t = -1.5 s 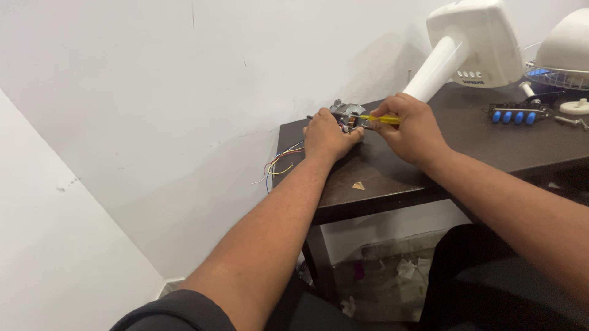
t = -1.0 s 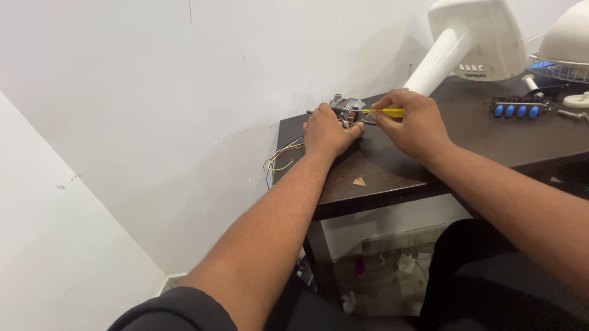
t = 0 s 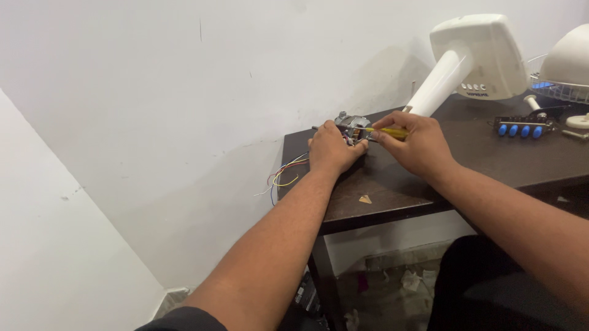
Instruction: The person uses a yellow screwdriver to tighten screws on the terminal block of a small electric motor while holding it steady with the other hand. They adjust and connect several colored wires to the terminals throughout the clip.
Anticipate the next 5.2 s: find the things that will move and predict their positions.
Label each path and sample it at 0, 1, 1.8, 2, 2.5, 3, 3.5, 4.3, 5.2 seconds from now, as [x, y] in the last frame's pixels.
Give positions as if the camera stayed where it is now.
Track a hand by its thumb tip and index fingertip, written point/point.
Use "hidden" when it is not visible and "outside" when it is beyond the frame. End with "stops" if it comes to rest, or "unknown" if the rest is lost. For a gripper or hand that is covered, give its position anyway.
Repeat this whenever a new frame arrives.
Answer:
right hand: [373, 132]/[378, 126] [375, 128]/[377, 128] [379, 126]/[382, 129] [374, 131]/[377, 126] [377, 123]/[385, 127] [380, 119]/[384, 131] [382, 126]/[387, 131] [384, 126]/[388, 135] [381, 130]/[383, 124]

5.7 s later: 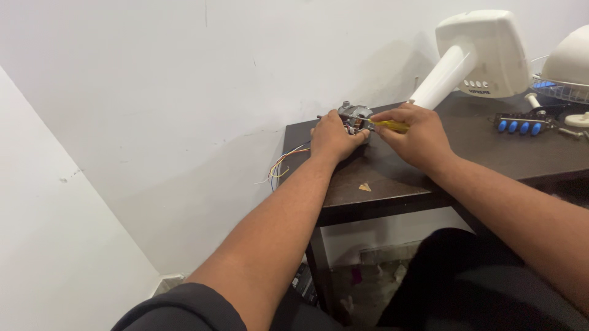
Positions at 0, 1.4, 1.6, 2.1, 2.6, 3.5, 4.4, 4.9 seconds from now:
yellow screwdriver: [383, 124] [377, 144] stops
left hand: [368, 136]/[339, 122] [369, 137]/[339, 122] [366, 134]/[338, 121] [365, 132]/[340, 121] [365, 132]/[341, 121] [365, 131]/[340, 119] [367, 134]/[339, 123] [370, 130]/[325, 102]
right hand: [376, 126]/[375, 116] [369, 113]/[369, 110] [357, 119]/[359, 112] [359, 119]/[363, 113] [357, 117]/[366, 115] [359, 120]/[365, 112] [362, 120]/[368, 114] [379, 102]/[383, 99]

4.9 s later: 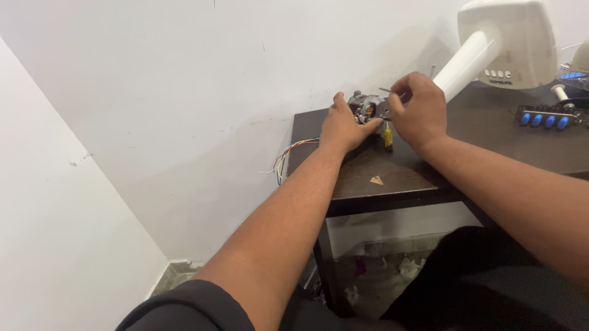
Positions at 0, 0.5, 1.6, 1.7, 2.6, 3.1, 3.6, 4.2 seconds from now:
long metal screw: [387, 90] [415, 89] outside outside outside outside hidden hidden
left hand: [382, 124]/[336, 93] [386, 114]/[339, 83] [364, 98]/[322, 85] [363, 97]/[323, 87] [373, 97]/[345, 95] [271, 231]/[243, 205] [296, 282]/[259, 270] [279, 289]/[263, 282]
right hand: [393, 95]/[398, 92] [419, 92]/[423, 92] outside outside [464, 266]/[491, 242] [471, 249]/[482, 238] [480, 256]/[505, 247] [491, 262]/[518, 259]

